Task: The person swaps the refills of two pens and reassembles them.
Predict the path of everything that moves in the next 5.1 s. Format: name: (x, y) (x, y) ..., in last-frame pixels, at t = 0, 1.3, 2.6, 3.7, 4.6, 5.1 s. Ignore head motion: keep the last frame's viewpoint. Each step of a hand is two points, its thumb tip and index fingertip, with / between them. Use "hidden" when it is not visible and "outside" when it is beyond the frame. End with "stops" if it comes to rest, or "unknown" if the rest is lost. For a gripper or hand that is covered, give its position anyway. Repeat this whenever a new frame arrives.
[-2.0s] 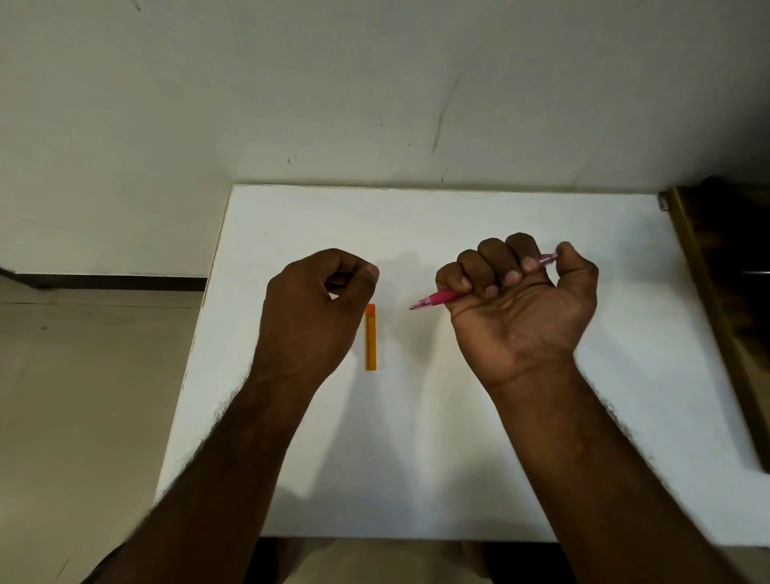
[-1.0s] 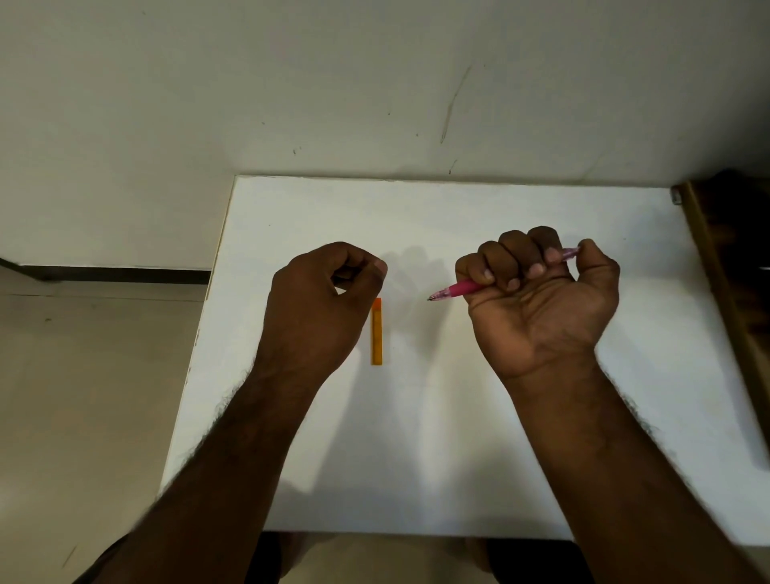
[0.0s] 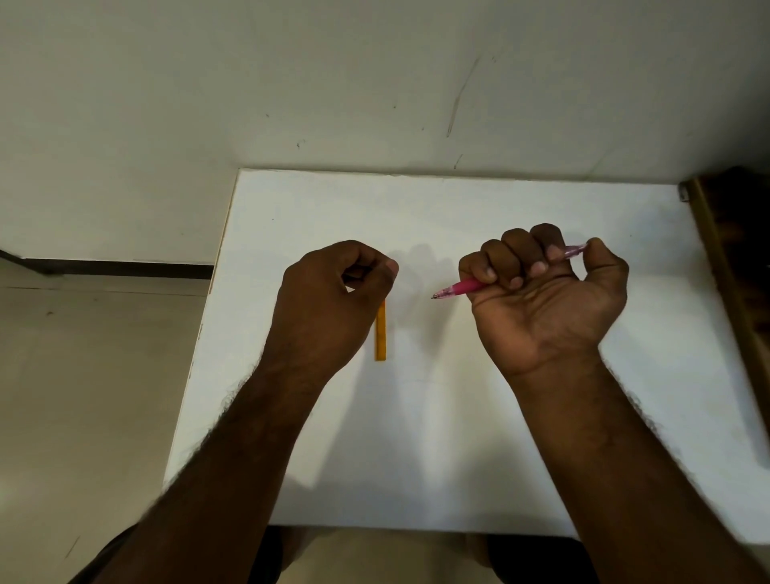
left hand: (389, 258)/(387, 270) (396, 268)/(395, 275) (398, 271)/(398, 280) (392, 254)/(366, 217) (405, 273)/(355, 207) (402, 274)/(355, 209)

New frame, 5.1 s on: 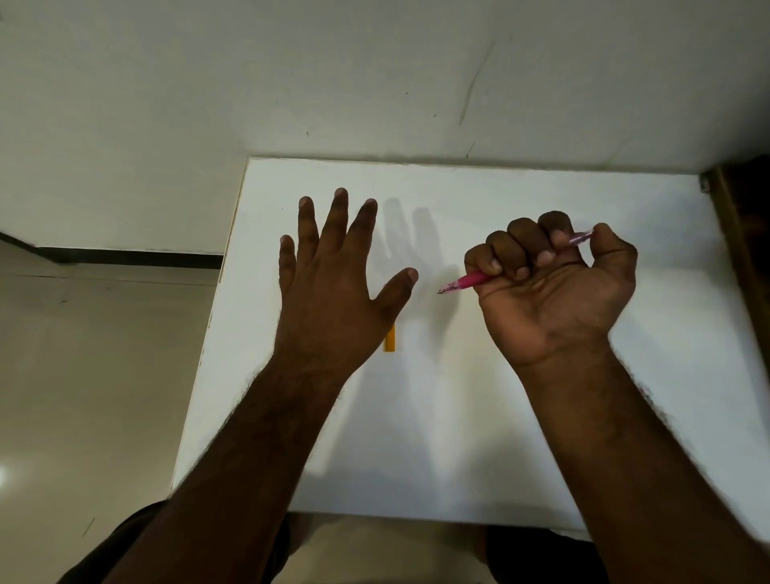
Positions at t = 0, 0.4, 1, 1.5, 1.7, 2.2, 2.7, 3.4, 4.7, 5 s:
pink pen: (515, 264) (512, 267) (518, 263) (523, 265) (517, 266) (519, 266) (519, 268) (512, 269) (503, 274) (502, 271)
right hand: (579, 227)/(554, 248) (576, 229)/(553, 251) (584, 227)/(556, 247) (589, 229)/(564, 248) (582, 228)/(558, 249) (583, 229)/(555, 250) (583, 231)/(560, 254) (581, 221)/(545, 252) (563, 221)/(544, 257) (561, 221)/(537, 253)

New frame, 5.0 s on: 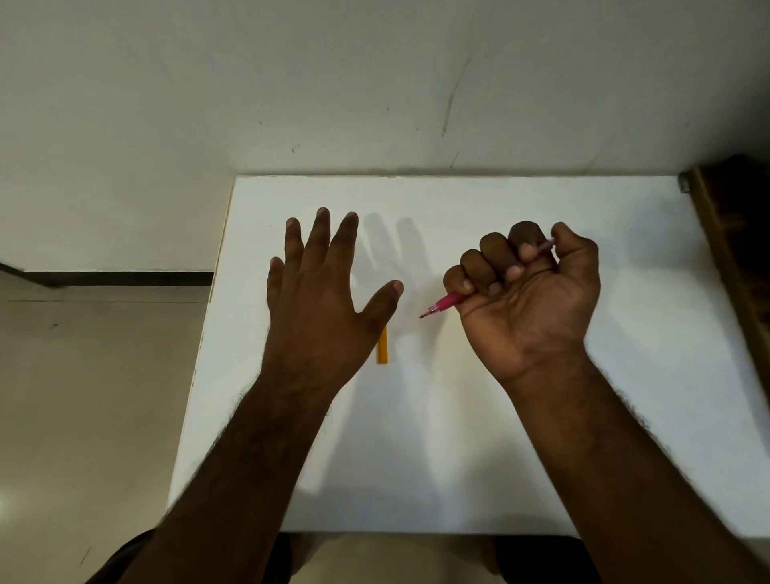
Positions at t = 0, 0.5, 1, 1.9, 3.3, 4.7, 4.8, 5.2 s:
right hand: (544, 228)/(522, 260) (543, 228)/(520, 258) (540, 231)/(520, 262) (543, 230)/(518, 257) (543, 227)/(523, 269) (541, 228)/(527, 274) stops

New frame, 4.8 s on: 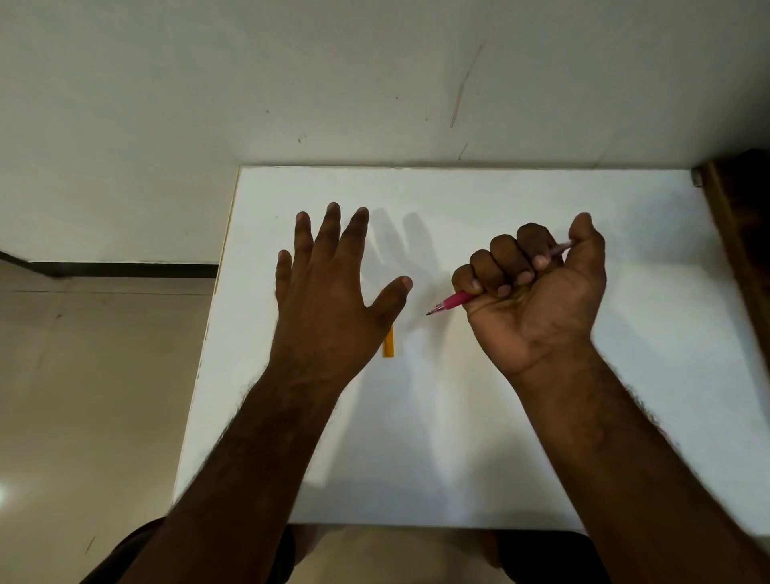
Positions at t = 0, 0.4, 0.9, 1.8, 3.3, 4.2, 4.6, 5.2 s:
pink pen: (499, 278) (496, 281) (494, 281) (490, 281) (483, 283) stops
right hand: (560, 218)/(538, 268) (549, 220)/(537, 270) (560, 212)/(532, 272) (545, 215)/(525, 270) (533, 212)/(516, 268) (536, 210)/(516, 267) (535, 210)/(510, 266) (529, 211)/(509, 263)

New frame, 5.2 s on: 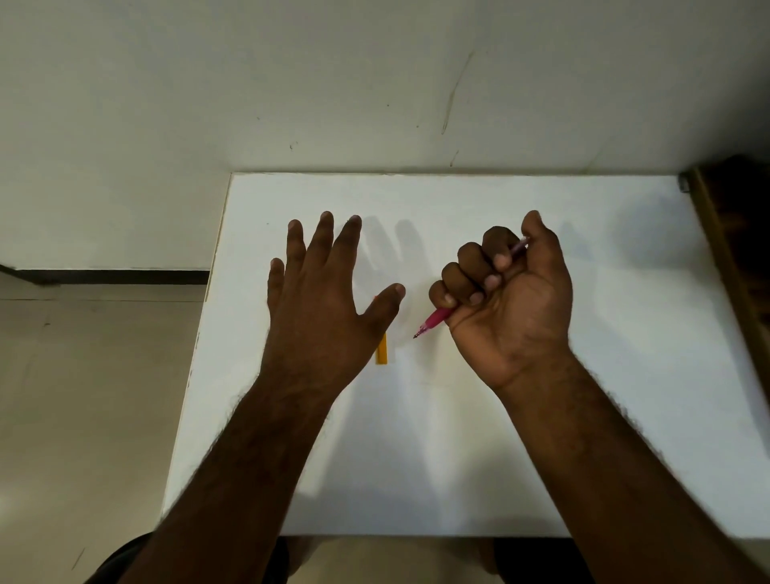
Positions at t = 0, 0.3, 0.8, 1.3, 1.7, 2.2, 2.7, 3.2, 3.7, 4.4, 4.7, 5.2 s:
right hand: (520, 218)/(501, 270) (518, 217)/(497, 271) (520, 214)/(494, 269) (522, 216)/(498, 266) (513, 220)/(494, 268) (512, 218)/(494, 269) (518, 223)/(501, 269) (523, 224)/(504, 267) (529, 214)/(499, 230) (523, 223)/(498, 252) (523, 221)/(494, 250) (512, 215)/(483, 250)

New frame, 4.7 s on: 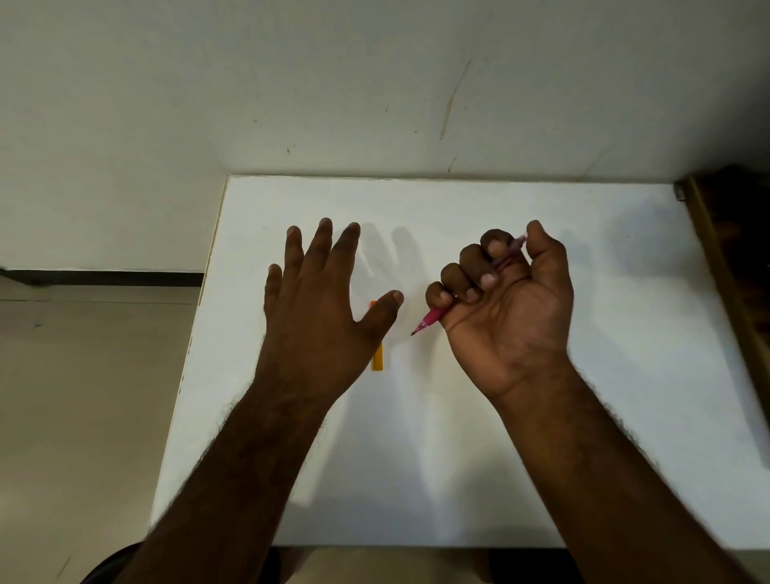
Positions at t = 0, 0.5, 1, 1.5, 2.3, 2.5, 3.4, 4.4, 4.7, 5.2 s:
pink pen: (469, 285) (468, 280) (455, 275) (464, 279) (471, 286) (474, 284) (465, 283) (449, 282) (451, 284) (464, 283)
right hand: (520, 228)/(491, 257) (510, 222)/(480, 257) (460, 240)/(435, 287) (492, 231)/(462, 278) (522, 233)/(505, 265) (526, 229)/(505, 262) (513, 214)/(474, 255) (455, 230)/(436, 288) (461, 236)/(444, 288) (498, 220)/(477, 264)

